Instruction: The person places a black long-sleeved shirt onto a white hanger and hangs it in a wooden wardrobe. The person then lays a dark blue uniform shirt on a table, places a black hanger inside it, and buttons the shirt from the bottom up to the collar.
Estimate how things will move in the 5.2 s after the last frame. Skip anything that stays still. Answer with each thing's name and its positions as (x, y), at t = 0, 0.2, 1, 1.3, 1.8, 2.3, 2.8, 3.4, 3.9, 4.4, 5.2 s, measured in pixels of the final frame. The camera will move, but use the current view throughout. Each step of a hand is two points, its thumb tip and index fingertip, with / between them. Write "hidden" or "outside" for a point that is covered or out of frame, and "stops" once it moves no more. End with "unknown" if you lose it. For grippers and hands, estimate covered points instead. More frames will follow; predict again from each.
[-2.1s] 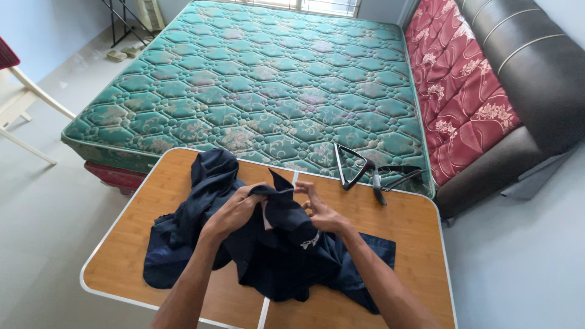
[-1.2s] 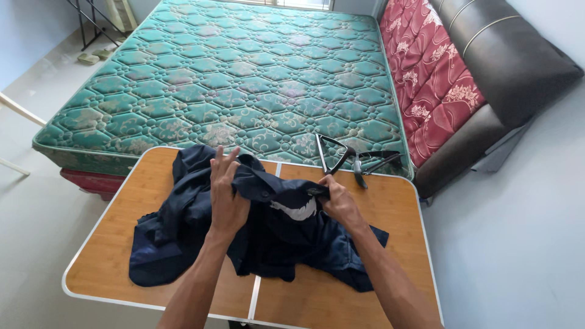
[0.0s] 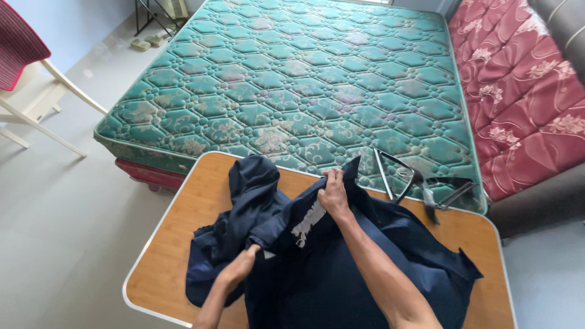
dark blue uniform shirt: (334, 260) (328, 251) (342, 251) (347, 252) (342, 246) (346, 240) (343, 240) (340, 252) (324, 267) (325, 271) (315, 271)
black plastic hanger: (399, 175) (399, 175) (399, 175) (399, 175) (400, 176) (399, 175) (388, 176) (384, 164) (351, 200) (345, 208) (319, 213)
left hand: (256, 243)/(260, 243) (230, 227)/(232, 230) (258, 238)/(246, 220) (280, 239)/(252, 227) (262, 262)/(253, 265) (273, 242)/(271, 246) (270, 242)/(266, 241) (255, 240)/(258, 235) (237, 235)/(238, 228) (240, 238)/(247, 223) (242, 218)/(253, 227)
right hand: (323, 189)/(325, 171) (309, 183)/(312, 162) (393, 225)/(399, 212) (396, 222)/(404, 209) (398, 194)/(415, 205) (392, 198)/(395, 203) (384, 198)/(390, 199) (386, 210)/(386, 195) (385, 247)/(371, 235) (387, 243)/(381, 237) (383, 228)/(375, 226)

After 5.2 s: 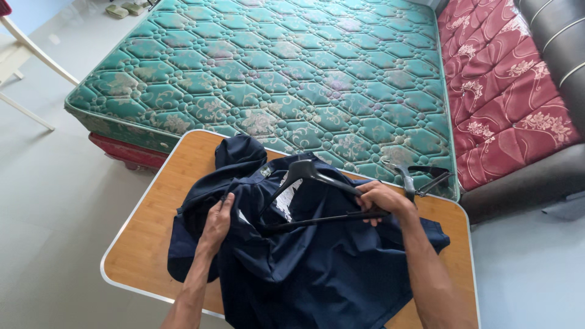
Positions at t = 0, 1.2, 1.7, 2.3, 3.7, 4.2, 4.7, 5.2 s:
dark blue uniform shirt: (302, 247) (308, 240) (316, 249) (315, 237) (281, 242) (269, 248) (281, 254) (290, 257)
black plastic hanger: (309, 190) (278, 209) (300, 212) (256, 187) (235, 177) stops
left hand: (231, 195)/(241, 204) (263, 225)/(259, 225) (282, 228)/(277, 223) (264, 202)/(248, 207) (248, 233)/(222, 215) (238, 282)/(235, 273) (278, 284)/(262, 263) (269, 326)/(260, 325)
right hand: (368, 206)/(361, 205) (322, 188)/(326, 172) (306, 205)/(315, 190) (347, 177)/(349, 176) (306, 242)/(305, 225) (316, 253)/(315, 249) (322, 250)/(315, 238) (369, 275)/(364, 248)

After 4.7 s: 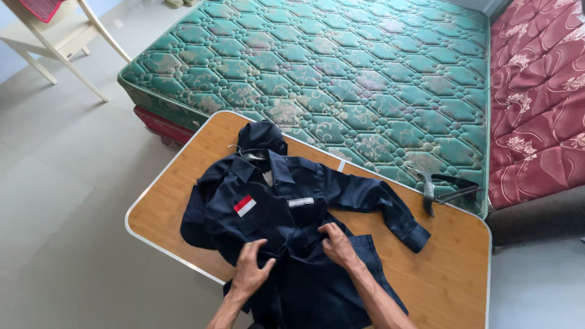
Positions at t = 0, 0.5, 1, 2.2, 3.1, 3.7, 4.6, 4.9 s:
dark blue uniform shirt: (283, 236) (293, 243) (301, 252) (306, 258) (298, 249) (314, 253) (327, 262) (325, 262)
left hand: (275, 262)/(263, 240) (263, 302)/(254, 301) (281, 278)/(278, 302) (315, 324)/(307, 306) (315, 317)/(311, 312) (343, 281)/(339, 279) (356, 277)/(349, 269) (352, 279)/(348, 266)
right hand: (325, 241)/(320, 228) (370, 275)/(369, 247) (383, 251)/(382, 246) outside/(353, 326) (330, 324)/(335, 306) (337, 265)/(342, 262) (353, 264)/(348, 263) (351, 264)/(345, 262)

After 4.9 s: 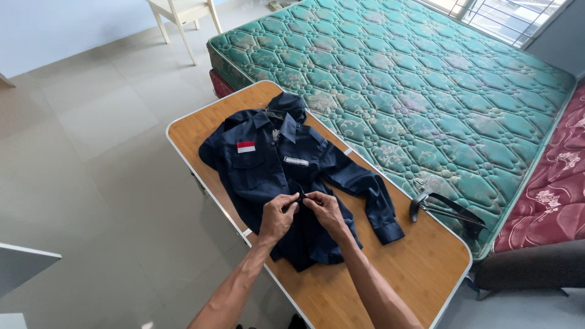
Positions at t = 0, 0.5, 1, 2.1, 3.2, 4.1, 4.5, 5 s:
dark blue uniform shirt: (283, 185) (283, 185) (284, 185) (290, 182) (275, 170) (270, 164) (268, 161) (266, 159)
left hand: (297, 203)/(298, 193) (299, 204)/(298, 196) (302, 202)/(302, 200) (311, 204)/(313, 200) (303, 181)/(308, 179) (298, 171)/(299, 172) (294, 168)/(301, 167) (299, 164)/(303, 163)
right hand: (304, 199)/(302, 198) (305, 201)/(301, 199) (306, 203)/(303, 199) (316, 207)/(316, 200) (314, 186)/(313, 187) (300, 179)/(302, 176) (301, 173)/(302, 165) (301, 165)/(304, 160)

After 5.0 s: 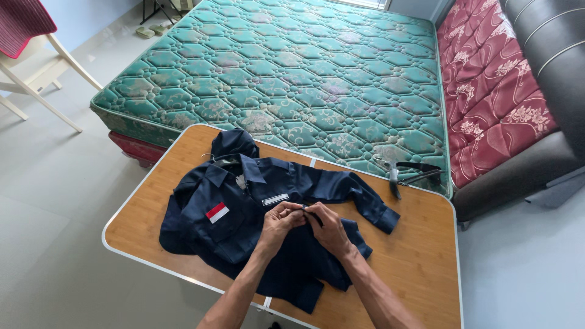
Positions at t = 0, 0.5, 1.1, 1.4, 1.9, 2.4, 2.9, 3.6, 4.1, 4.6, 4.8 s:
dark blue uniform shirt: (265, 226) (262, 226) (265, 223) (267, 222) (270, 221) (272, 222) (277, 222) (281, 219) stops
left hand: (299, 212)/(302, 208) (292, 212)/(295, 210) (304, 210)/(303, 206) (308, 207)/(309, 202) (307, 209)/(309, 206) (309, 211)/(309, 209) (310, 215)/(311, 213) (316, 209)/(317, 206) (313, 203)/(314, 201) stops
right hand: (306, 214)/(308, 209) (301, 218)/(301, 211) (309, 214)/(314, 209) (311, 211)/(313, 205) (314, 208)/(313, 206) (311, 208)/(310, 208) (315, 219)/(313, 213) (320, 208)/(316, 206) (320, 207)/(321, 200) (319, 200)/(320, 196) (320, 199)/(319, 195)

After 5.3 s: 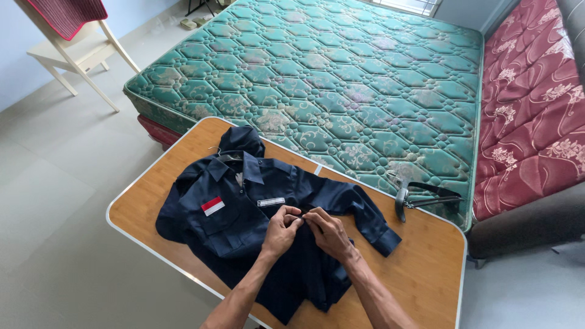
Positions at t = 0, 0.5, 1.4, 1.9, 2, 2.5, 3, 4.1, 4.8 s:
left hand: (302, 220)/(300, 212) (277, 264)/(277, 247) (290, 274)/(292, 261) (290, 243)/(289, 234) (289, 237)/(288, 231) (292, 227)/(293, 217) (295, 230)/(290, 207) (292, 224)/(296, 221) (285, 238)/(287, 225)
right hand: (308, 221)/(307, 216) (324, 244)/(325, 244) (307, 259)/(306, 250) (299, 227)/(299, 224) (297, 223)/(298, 220) (300, 214)/(302, 211) (299, 217)/(301, 215) (297, 223)/(300, 219) (302, 231)/(300, 224)

